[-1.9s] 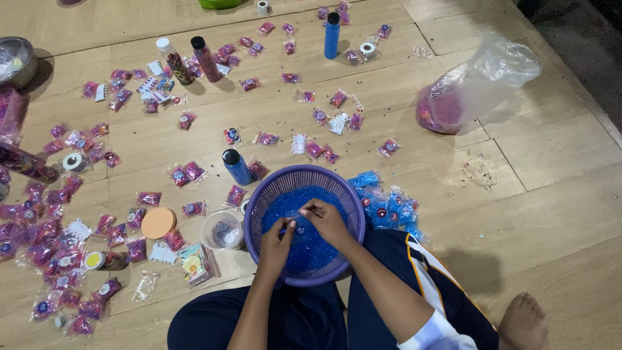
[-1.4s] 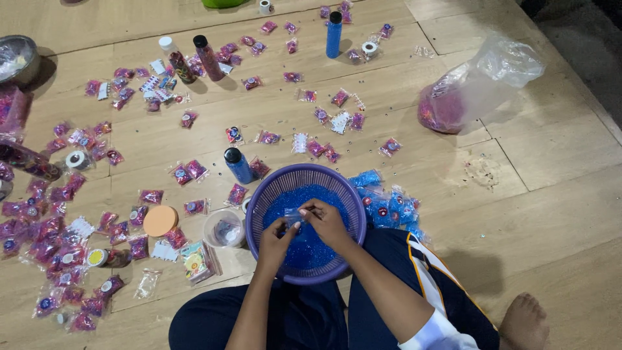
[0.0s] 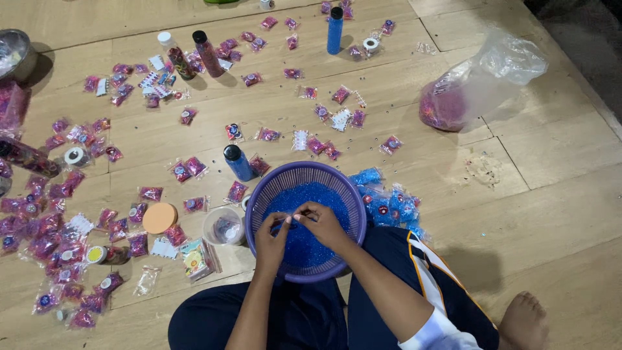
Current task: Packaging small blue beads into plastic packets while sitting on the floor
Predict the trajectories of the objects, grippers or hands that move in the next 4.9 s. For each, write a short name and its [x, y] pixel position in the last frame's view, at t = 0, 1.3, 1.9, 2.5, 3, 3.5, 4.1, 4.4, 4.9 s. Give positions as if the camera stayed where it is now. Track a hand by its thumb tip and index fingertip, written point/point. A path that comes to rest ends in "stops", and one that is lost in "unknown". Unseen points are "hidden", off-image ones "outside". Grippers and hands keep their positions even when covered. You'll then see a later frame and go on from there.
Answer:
left hand: [289, 218]/[289, 215] [290, 218]/[288, 213] [293, 218]/[290, 217] [288, 216]/[290, 218] [301, 227]/[296, 219] [300, 230]/[298, 230] [293, 225]/[293, 230] [295, 226]/[294, 225] [298, 226]/[298, 229]
right hand: [294, 217]/[294, 213] [297, 217]/[297, 210] [297, 217]/[298, 214] [297, 216]/[298, 214] [312, 209]/[305, 216] [304, 226]/[304, 225] [304, 220]/[307, 229] [304, 224]/[301, 223] [302, 224]/[303, 226]

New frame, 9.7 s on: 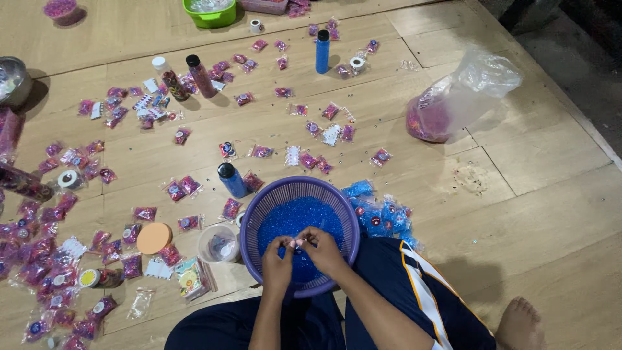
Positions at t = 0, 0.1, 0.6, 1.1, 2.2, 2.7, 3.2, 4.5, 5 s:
small clear packet with blue sticker: [296, 247] [297, 247] [300, 236] [296, 245] [305, 239] [378, 211] [409, 202] [389, 201] hidden
left hand: [292, 243]/[292, 243] [293, 242]/[293, 241] [299, 244]/[296, 241] [292, 240]/[292, 238] [307, 244]/[301, 230] [369, 225]/[365, 213] [394, 203]/[388, 190] [383, 209]/[383, 195] [364, 220]/[368, 216]
right hand: [296, 239]/[297, 242] [297, 239]/[297, 240] [304, 229]/[300, 225] [296, 238]/[295, 238] [310, 228]/[312, 226] [388, 205]/[392, 203] [431, 201]/[431, 185] [400, 197]/[402, 186] [486, 236]/[506, 225]

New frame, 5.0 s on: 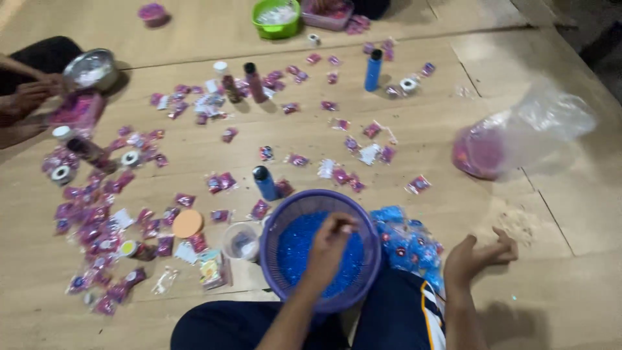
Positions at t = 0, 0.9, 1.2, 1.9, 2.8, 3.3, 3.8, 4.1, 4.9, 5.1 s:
small clear packet with red sticker: hidden hidden hidden hidden [267, 233] [319, 206] [299, 225] [289, 220] [297, 222] [303, 229]
clear plastic cup: [241, 242] [211, 262] [222, 251] [212, 257] [214, 250] [224, 243] stops
left hand: [350, 227]/[353, 223] [224, 285]/[200, 240] [226, 278]/[204, 247] [228, 275]/[212, 250] [232, 266]/[211, 242] [173, 246]/[166, 241] [291, 230]/[292, 227] [276, 224]/[276, 223] [285, 224]/[285, 222] [293, 228]/[293, 227]
right hand: [474, 245]/[493, 233] [225, 257]/[214, 254] [234, 264]/[236, 259] [225, 272]/[226, 269] [271, 226]/[268, 222] [324, 202]/[325, 202] [303, 218]/[306, 218] [320, 208]/[319, 207] [312, 211]/[314, 213] [308, 209]/[306, 202]

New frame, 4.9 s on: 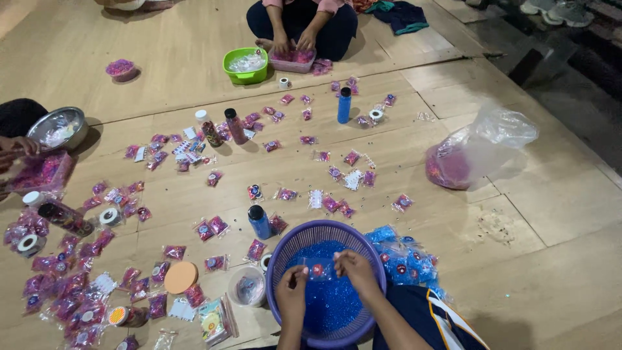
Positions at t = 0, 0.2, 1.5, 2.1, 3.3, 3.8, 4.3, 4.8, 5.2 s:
left hand: [306, 271]/[307, 269] [315, 275]/[314, 274] [313, 275]/[311, 272] [316, 277]/[312, 271] [320, 278]/[308, 263] [320, 280]/[312, 267] stops
right hand: [334, 258]/[336, 260] [331, 257]/[328, 249] [326, 265]/[324, 269] [321, 271]/[320, 275] [318, 273]/[317, 270] [321, 268]/[324, 271] stops

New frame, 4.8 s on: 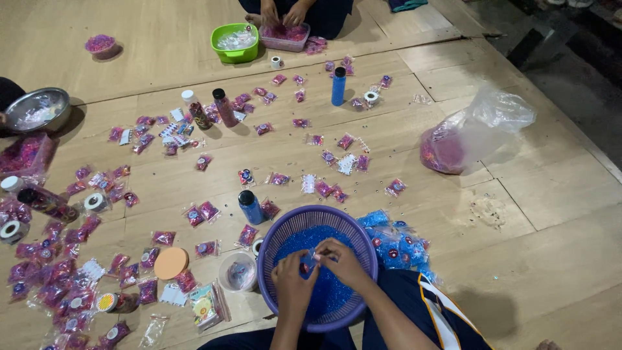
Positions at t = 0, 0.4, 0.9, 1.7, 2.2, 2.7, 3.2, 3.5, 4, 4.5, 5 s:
clear plastic spoon: hidden hidden hidden [331, 250] [322, 251] [309, 251] [327, 238] [321, 250] [318, 247] stops
left hand: [318, 266]/[309, 253] [318, 265]/[309, 253] [318, 265]/[310, 253] [320, 277]/[309, 270] [316, 266]/[304, 258] [304, 262]/[294, 251] [304, 266]/[293, 257] [303, 267]/[291, 258] [304, 267]/[293, 259] [306, 267]/[296, 256] [308, 267]/[299, 256]
right hand: [315, 256]/[315, 256] [314, 257]/[317, 257] [315, 257]/[314, 255] [334, 241]/[331, 240] [331, 243]/[327, 241] [316, 252]/[311, 248] [339, 233]/[335, 232] [336, 238]/[329, 244] [338, 231]/[331, 237] [330, 232]/[325, 239] [332, 230]/[328, 237]

